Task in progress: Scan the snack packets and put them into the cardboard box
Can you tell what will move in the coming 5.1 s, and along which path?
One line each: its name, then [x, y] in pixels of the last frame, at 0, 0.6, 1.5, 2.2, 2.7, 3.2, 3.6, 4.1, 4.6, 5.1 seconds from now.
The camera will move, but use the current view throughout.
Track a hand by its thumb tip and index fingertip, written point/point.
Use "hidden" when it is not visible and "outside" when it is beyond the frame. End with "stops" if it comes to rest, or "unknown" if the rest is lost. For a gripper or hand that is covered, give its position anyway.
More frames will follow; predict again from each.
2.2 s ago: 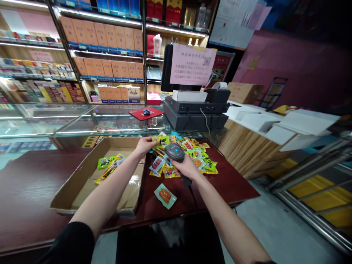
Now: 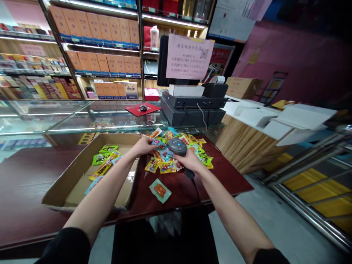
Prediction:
gray handheld barcode scanner: [177, 147] [171, 156] [172, 155] [162, 150] [167, 150] [180, 153] [175, 154] [174, 156] [174, 156] [168, 154]
blue snack packet: [158, 144] [157, 144] [157, 149] [121, 142] [103, 192] stops
yellow-backed sausage packet: [152, 165] [152, 165] [152, 165] [152, 165] [152, 165] [153, 166] [155, 165] [156, 146] [155, 148] [128, 141]
left hand: [160, 147]/[158, 145] [159, 149]/[156, 144] [155, 151]/[155, 151] [124, 142]/[123, 141] [139, 151]/[138, 149] [152, 167]/[158, 161] [154, 165]/[155, 158] [159, 148]/[155, 142] [157, 150]/[154, 143] [130, 143]/[125, 136]
right hand: [173, 156]/[175, 158] [166, 166]/[170, 168] [167, 165]/[171, 168] [157, 160]/[161, 162] [162, 160]/[165, 161] [175, 161]/[178, 166] [170, 163]/[172, 165] [170, 166]/[173, 168] [169, 166]/[174, 169] [163, 164]/[168, 167]

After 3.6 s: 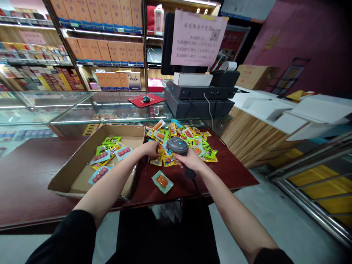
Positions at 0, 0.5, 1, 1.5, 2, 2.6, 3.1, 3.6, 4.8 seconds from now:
gray handheld barcode scanner: [178, 147] [177, 149] [177, 149] [170, 146] [168, 145] [183, 152] [179, 152] [178, 152] [182, 146]
yellow-backed sausage packet: [157, 157] [158, 138] [158, 140] [129, 133] [118, 164] stops
green packet with orange sausages: [162, 182] [162, 182] [162, 182] [162, 182] [162, 182] [165, 175] [163, 142] [162, 139] hidden
left hand: [157, 157]/[158, 150] [162, 140]/[157, 133] [159, 141]/[156, 134] [132, 134]/[127, 127] [134, 146]/[130, 141] [160, 178]/[167, 177] [164, 145]/[162, 143] [162, 140]/[160, 138] [141, 138]/[139, 137]
right hand: [173, 156]/[175, 158] [172, 158]/[176, 161] [172, 158]/[176, 162] [166, 156]/[170, 159] [162, 156]/[166, 158] [177, 161]/[182, 165] [173, 163]/[176, 165] [173, 161]/[176, 166] [174, 156]/[179, 160]

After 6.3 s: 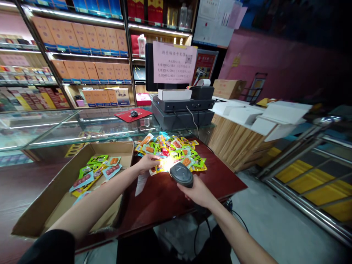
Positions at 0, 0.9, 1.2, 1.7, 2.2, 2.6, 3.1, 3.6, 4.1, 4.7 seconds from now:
gray handheld barcode scanner: [181, 175] [155, 165] [173, 163] [199, 168] [196, 169] [194, 170] [184, 174] [182, 170] [159, 166] [200, 166]
yellow snack packet: [163, 165] [101, 170] [101, 170] [101, 170] [101, 170] [101, 170] [101, 170] hidden hidden hidden
yellow-backed sausage packet: hidden hidden hidden [177, 168] [169, 159] [173, 160] [173, 159] [167, 152] [101, 184] [101, 184]
left hand: [164, 163]/[163, 162] [101, 155]/[101, 154] [143, 154]/[142, 154] [177, 169]/[175, 164] [174, 163]/[172, 162] [174, 158]/[169, 158] [174, 160]/[170, 159] [167, 156]/[164, 153] [87, 157]/[88, 155] [174, 155]/[171, 154]
right hand: [177, 184]/[181, 187] [151, 176]/[157, 179] [168, 174]/[172, 177] [192, 176]/[199, 184] [190, 178]/[196, 185] [188, 180]/[194, 185] [180, 184]/[183, 186] [178, 181]/[181, 182] [155, 177]/[159, 178] [196, 175]/[200, 178]

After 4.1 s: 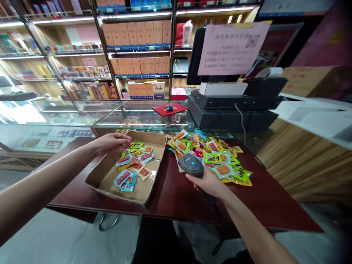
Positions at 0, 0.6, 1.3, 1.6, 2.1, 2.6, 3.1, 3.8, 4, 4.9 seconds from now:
gray handheld barcode scanner: [191, 166] [244, 180] [251, 184] [226, 174] [185, 162] [161, 161] [197, 166] [258, 192] [249, 187] [171, 157]
lime green snack packet: [213, 158] [213, 158] [209, 155] [195, 154] [168, 148] [130, 149] hidden hidden hidden hidden
green packet with orange sausages: [223, 170] [223, 170] [223, 170] [223, 170] [223, 170] [223, 170] [223, 170] [222, 168] [209, 163] [161, 148]
left hand: [131, 142]/[132, 140] [210, 159]/[206, 156] [213, 162]/[212, 155] [199, 151]/[194, 148] [169, 145]/[167, 144] [136, 139]/[135, 140] [183, 149]/[179, 148] [223, 176]/[232, 172] [220, 165]/[220, 166] [155, 155]/[159, 149]
right hand: [186, 175]/[190, 178] [237, 188]/[242, 194] [244, 192]/[249, 199] [220, 183]/[222, 185] [180, 173]/[180, 169] [157, 173]/[156, 164] [193, 177]/[193, 170] [251, 198]/[254, 202] [243, 195]/[246, 198] [165, 167]/[166, 158]

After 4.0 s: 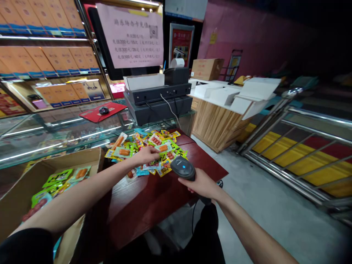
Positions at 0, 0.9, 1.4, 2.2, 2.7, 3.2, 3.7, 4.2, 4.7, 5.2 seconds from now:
gray handheld barcode scanner: [183, 169] [92, 182] [88, 187] [172, 168] [183, 169] [146, 175] [93, 196] [101, 193] [169, 169] [183, 166]
green packet with orange sausages: [155, 158] [95, 167] [87, 178] stops
blue packet with red sausages: hidden [124, 175] [124, 175] [151, 164] [153, 162] [124, 166] [79, 177] [73, 202] stops
yellow snack packet: hidden hidden hidden hidden hidden hidden [147, 178] [147, 178] [157, 169] [163, 163]
left hand: [160, 159]/[162, 158] [74, 187]/[80, 175] [35, 192]/[39, 184] [152, 169]/[153, 161] [153, 167]/[157, 164] [127, 165]/[127, 164] [76, 180]/[79, 176] [73, 175]/[79, 173] [151, 169]/[152, 164] [163, 170]/[161, 166]
right hand: [179, 179]/[183, 179] [84, 201]/[89, 185] [80, 209]/[83, 192] [168, 180]/[169, 175] [179, 180]/[181, 178] [142, 190]/[140, 178] [89, 216]/[88, 198] [97, 213]/[99, 192] [165, 181]/[166, 175] [177, 177]/[181, 177]

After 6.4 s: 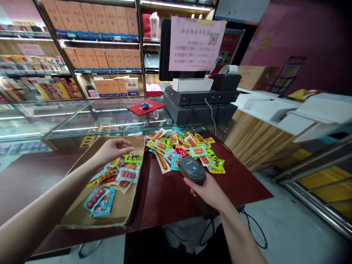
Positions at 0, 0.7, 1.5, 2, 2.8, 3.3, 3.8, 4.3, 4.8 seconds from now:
gray handheld barcode scanner: [191, 170] [212, 176] [204, 181] [202, 180] [203, 165] [202, 161] [204, 161] [197, 162] [193, 162]
yellow snack packet: hidden [186, 167] [186, 156] [188, 157] [149, 140] [136, 152] [123, 164] stops
blue snack packet: [177, 161] [177, 161] [177, 161] [177, 161] [177, 161] [177, 161] [179, 165] [182, 144] [182, 146]
left hand: [135, 150]/[132, 147] [188, 169]/[187, 158] [193, 154]/[187, 153] [191, 155]/[187, 152] [152, 139]/[150, 136] [168, 153]/[168, 150] [176, 164]/[181, 158] [184, 143]/[179, 142] [184, 146]/[182, 144]
right hand: [184, 179]/[188, 180] [203, 183]/[208, 185] [196, 187]/[200, 190] [195, 187]/[199, 191] [195, 173]/[199, 175] [194, 169]/[197, 170] [196, 169]/[198, 169] [190, 169]/[191, 169] [186, 170]/[188, 170]

